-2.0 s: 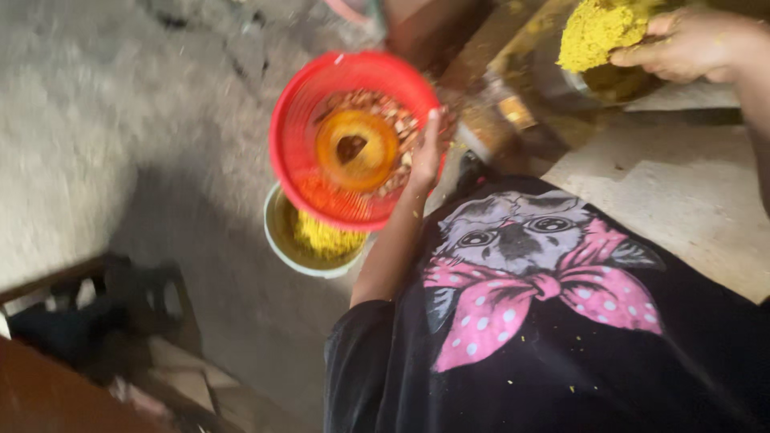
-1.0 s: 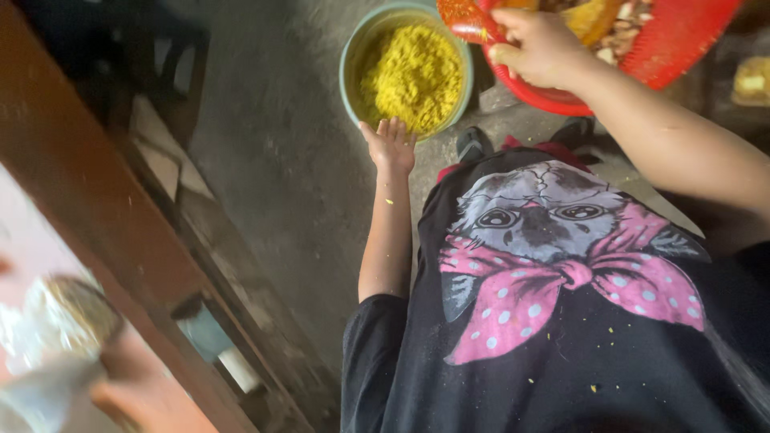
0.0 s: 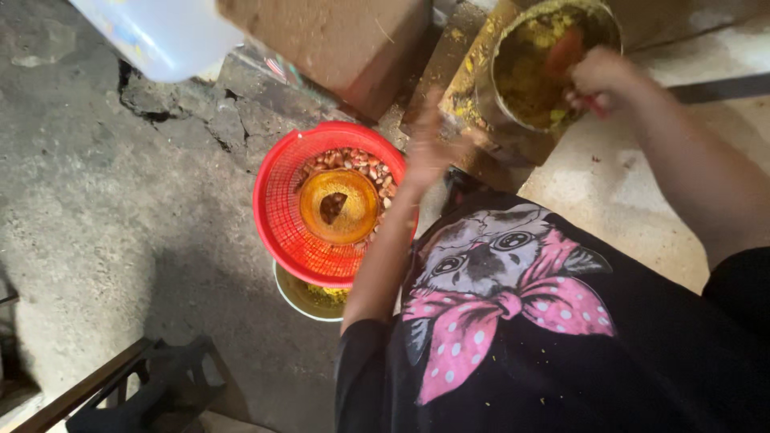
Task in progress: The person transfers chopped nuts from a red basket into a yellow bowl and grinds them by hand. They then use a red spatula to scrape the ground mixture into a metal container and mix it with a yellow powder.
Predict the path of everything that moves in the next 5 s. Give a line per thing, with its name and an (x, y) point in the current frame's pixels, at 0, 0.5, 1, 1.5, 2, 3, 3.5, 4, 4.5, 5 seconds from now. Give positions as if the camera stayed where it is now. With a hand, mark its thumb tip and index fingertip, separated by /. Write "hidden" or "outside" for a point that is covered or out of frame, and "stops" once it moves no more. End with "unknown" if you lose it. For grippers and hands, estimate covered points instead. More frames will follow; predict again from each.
red spatula: (574, 70) (544, 69) (540, 42) (561, 63) (580, 64) (292, 261) (428, 120) (579, 37) (552, 75) (516, 100)
left hand: (477, 137)/(436, 89) (530, 117)/(498, 50) (527, 119)/(484, 55) (429, 163)/(377, 146) (420, 177)/(373, 162) (305, 338)/(318, 318) (279, 258)/(300, 238) (414, 119)/(370, 89) (523, 102)/(473, 23) (524, 107)/(478, 24)
right hand: (572, 75)/(569, 85) (532, 61)/(531, 66) (533, 48)/(540, 54) (558, 60)/(556, 67) (572, 56)/(578, 66) (314, 258)/(284, 249) (428, 130)/(422, 121) (574, 43)/(575, 43) (538, 85)/(538, 83) (510, 109)/(513, 111)

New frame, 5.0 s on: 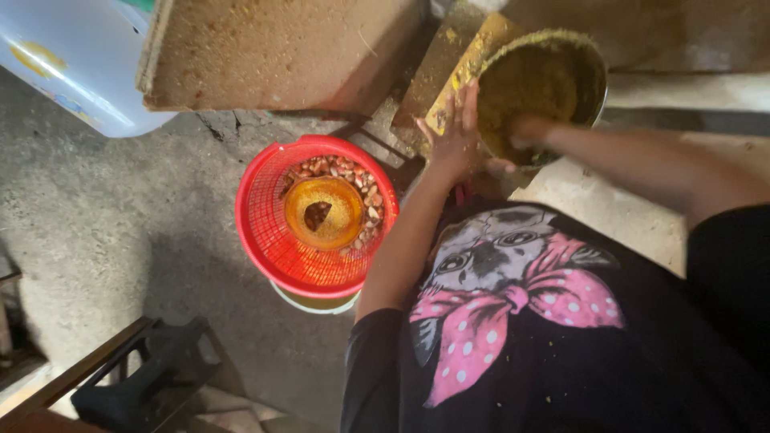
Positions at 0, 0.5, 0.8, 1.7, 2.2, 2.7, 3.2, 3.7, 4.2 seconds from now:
red spatula: (515, 135) (514, 121) (527, 112) (590, 68) (605, 61) (576, 65) (383, 177) (283, 257) (324, 219)
left hand: (515, 174)/(473, 84) (517, 165)/(472, 75) (519, 165)/(477, 71) (482, 122)/(448, 94) (482, 120)/(452, 95) (468, 129)/(436, 104) (326, 237)/(318, 226) (293, 327)/(294, 322) (296, 278)/(295, 270)
right hand: (507, 144)/(511, 145) (519, 129)/(521, 129) (535, 122)/(522, 103) (585, 82)/(585, 83) (610, 83)/(601, 69) (579, 88)/(576, 71) (402, 180)/(392, 170) (306, 255)/(274, 246) (341, 226)/(327, 222)

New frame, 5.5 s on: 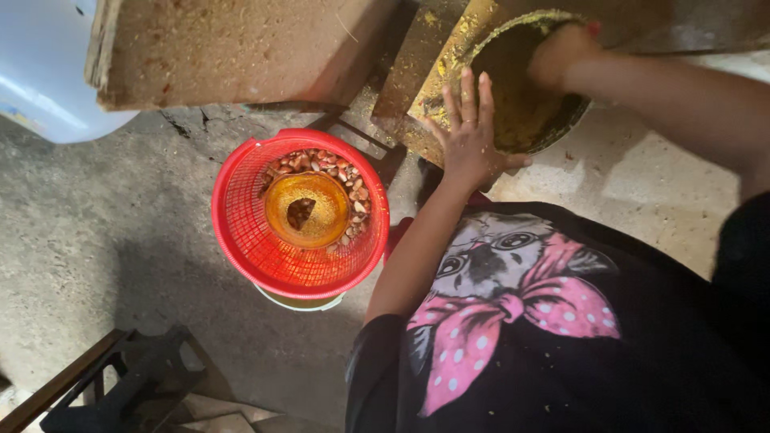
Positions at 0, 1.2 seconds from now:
red spatula: (553, 58) (518, 107)
left hand: (529, 166)/(481, 75) (524, 177)/(465, 85)
right hand: (555, 76)/(559, 74) (519, 129)/(510, 109)

